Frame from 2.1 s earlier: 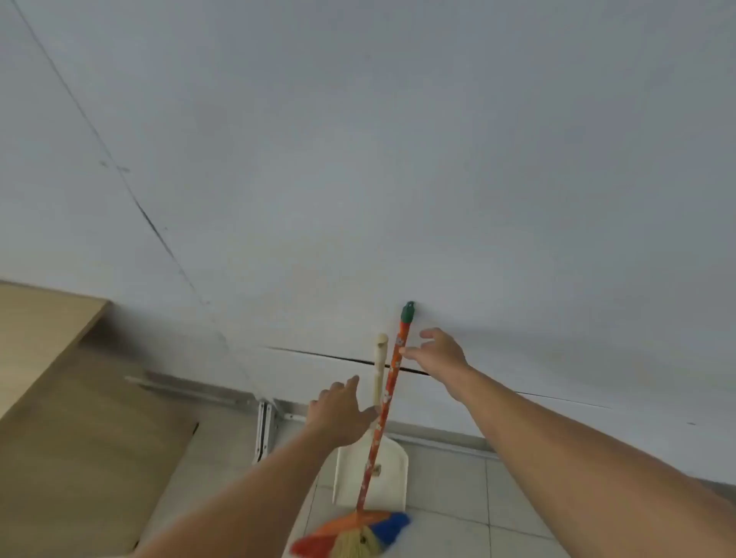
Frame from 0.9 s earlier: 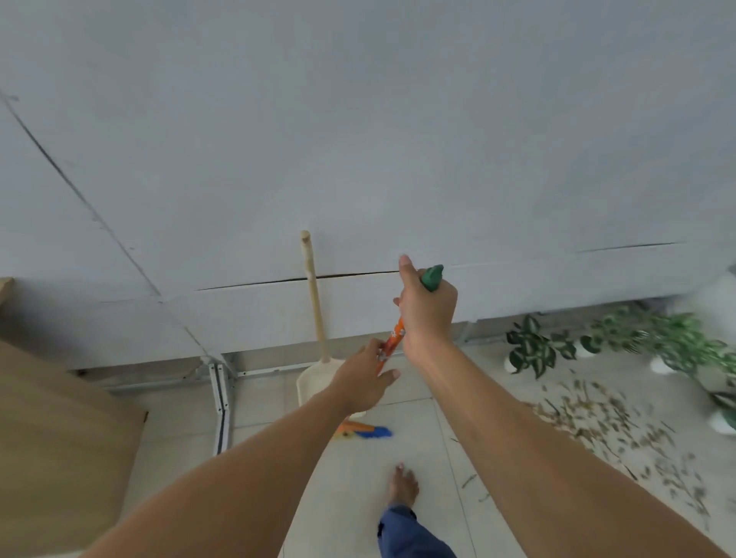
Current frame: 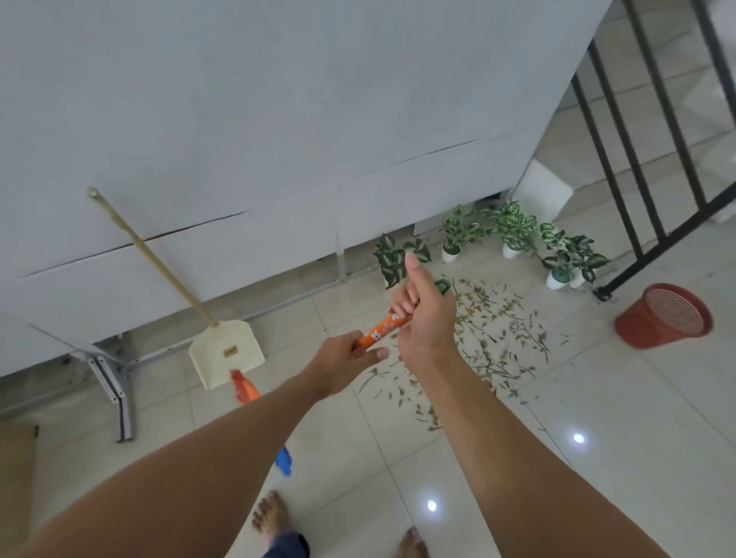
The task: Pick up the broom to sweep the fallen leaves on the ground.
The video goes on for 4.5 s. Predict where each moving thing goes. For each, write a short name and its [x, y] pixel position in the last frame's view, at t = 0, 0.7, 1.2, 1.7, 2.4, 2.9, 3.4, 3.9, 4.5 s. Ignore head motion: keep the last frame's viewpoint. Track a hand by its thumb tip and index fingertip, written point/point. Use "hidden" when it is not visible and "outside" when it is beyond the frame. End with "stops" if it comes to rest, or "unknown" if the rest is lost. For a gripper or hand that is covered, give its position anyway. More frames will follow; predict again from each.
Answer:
orange-handled broom: [322, 362] [349, 398] [423, 390] [515, 394] [601, 408] [592, 346] [417, 317] [477, 300] [513, 321]
dry brown leaves: [483, 339] [483, 339] [483, 339] [473, 336] [482, 340] [485, 327] [476, 327] [480, 320] [484, 322]
left hand: [387, 349]/[357, 361] [385, 350]/[387, 388] [461, 366]/[460, 390] [553, 361]/[544, 405] [627, 378]/[633, 424] [627, 318]/[623, 364] [450, 307]/[444, 345] [533, 292]/[519, 332] [569, 319]/[548, 358]
right hand: [403, 254]/[416, 300] [421, 320]/[439, 338] [499, 353]/[519, 373] [616, 364]/[644, 386] [718, 377]/outside [717, 311]/outside [496, 287]/[499, 304] [584, 268]/[580, 285] [623, 297]/[619, 313]

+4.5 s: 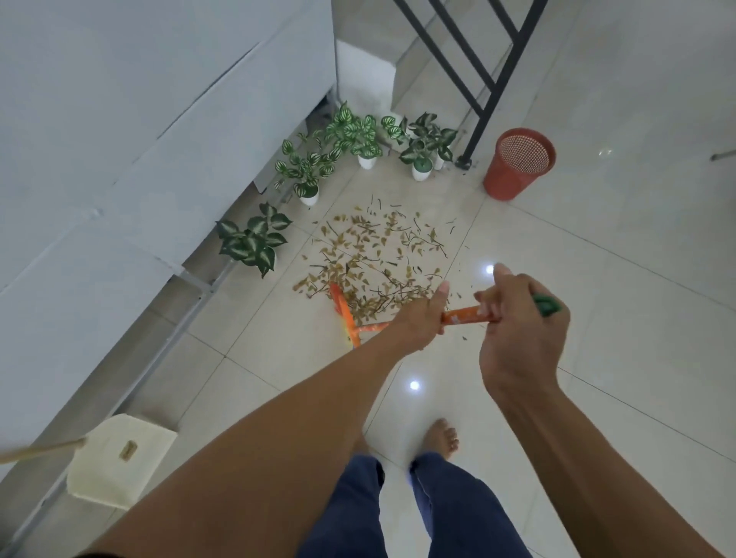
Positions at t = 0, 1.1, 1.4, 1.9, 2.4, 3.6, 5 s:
orange-handled broom: [391, 326] [399, 244] [440, 221] [365, 207] [351, 174] [397, 175] [510, 162]
dry brown leaves: [374, 262] [429, 202] [443, 188] [393, 181] [381, 172] [397, 170] [511, 169]
left hand: [447, 284]/[445, 334] [426, 217]/[430, 252] [475, 196]/[468, 245] [413, 195]/[398, 237] [405, 169]/[391, 215] [455, 181]/[430, 221] [557, 182]/[526, 207]
right hand: [495, 270]/[501, 313] [477, 180]/[485, 204] [525, 156]/[537, 181] [441, 163]/[434, 182] [433, 130]/[428, 151] [490, 135]/[486, 146] [634, 145]/[636, 149]

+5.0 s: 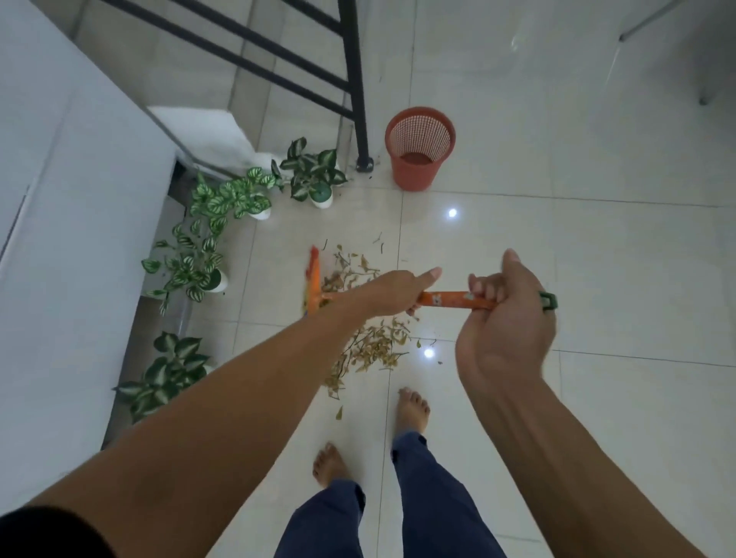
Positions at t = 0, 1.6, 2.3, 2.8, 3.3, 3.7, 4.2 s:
orange-handled broom: [362, 298] [515, 267] [553, 510] outside outside outside outside
dry brown leaves: [362, 322] [435, 332] [346, 337] [346, 337] [346, 337] [346, 337] outside
right hand: [501, 255]/[501, 285] [605, 216]/[606, 266] [616, 498]/outside outside outside outside outside

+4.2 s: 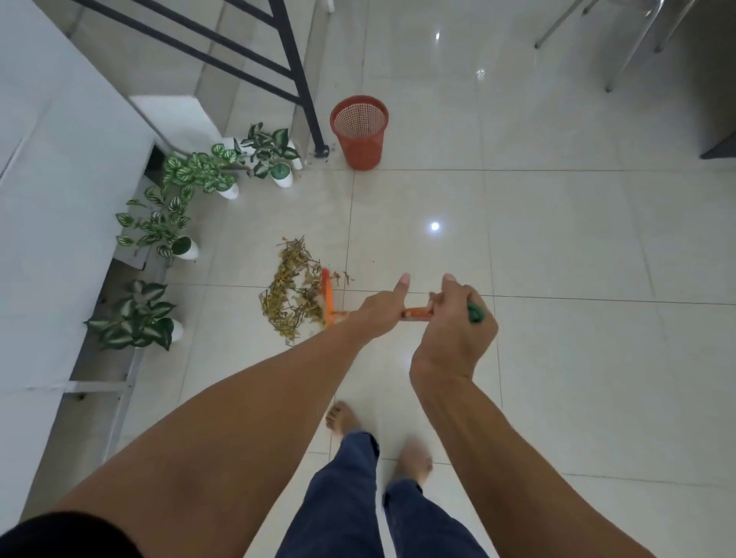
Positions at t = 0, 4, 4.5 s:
orange-handled broom: [366, 315] [289, 175] [290, 179]
dry brown leaves: [294, 291] [285, 305] [285, 305]
right hand: [449, 282]/[443, 313] [302, 176]/[320, 167] unknown

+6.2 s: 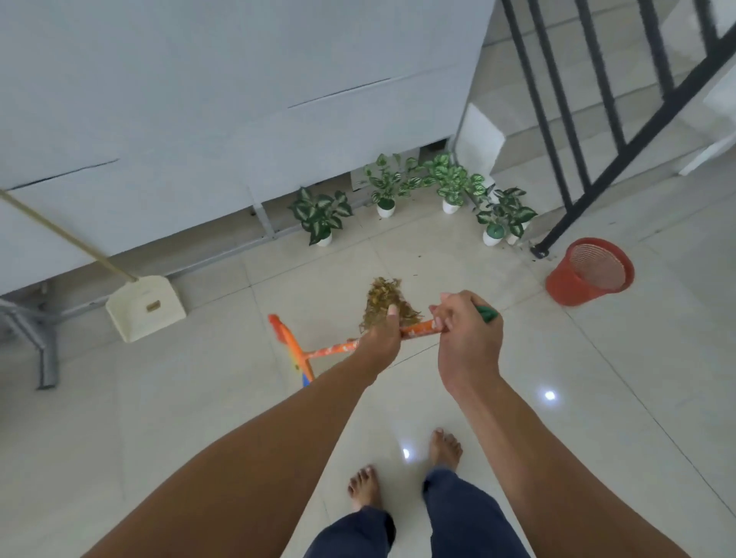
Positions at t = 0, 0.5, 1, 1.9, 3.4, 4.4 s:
orange-handled broom: [351, 345] [393, 351] [505, 279] [508, 262] [497, 255] [505, 252]
dry brown leaves: [389, 307] [389, 307] [486, 260] [485, 244] [481, 243] [495, 246]
left hand: [394, 307]/[396, 325] [433, 343]/[421, 346] [548, 269]/[521, 277] [519, 256]/[510, 263] [514, 266]/[507, 268] [510, 270]/[507, 275]
right hand: [443, 305]/[456, 323] [461, 305]/[478, 315] [609, 220]/[637, 227] [567, 208]/[584, 225] [584, 210]/[608, 222] [600, 225]/[603, 239]

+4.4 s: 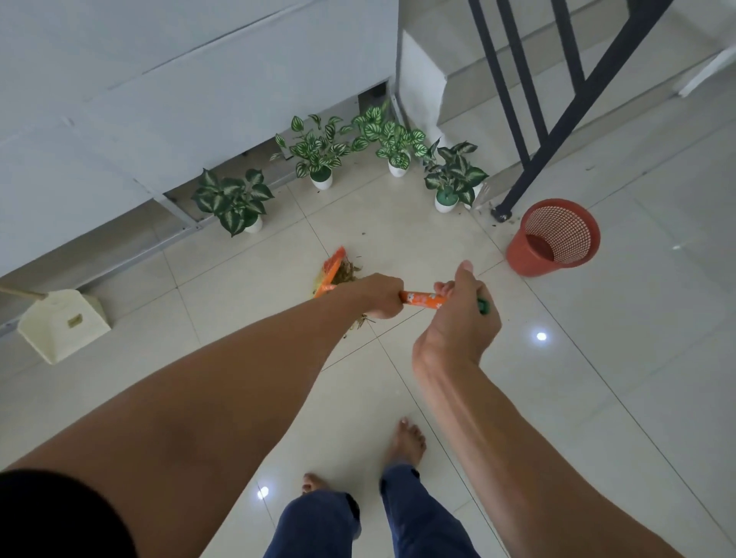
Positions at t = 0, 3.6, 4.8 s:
orange-handled broom: [362, 293] [410, 282] [211, 434]
dry brown leaves: [345, 288] [339, 303] [339, 303]
left hand: [393, 298]/[391, 305] [448, 282]/[443, 276] [314, 407]/[305, 396]
right hand: [468, 264]/[459, 297] [459, 258]/[480, 289] [180, 482]/[190, 554]

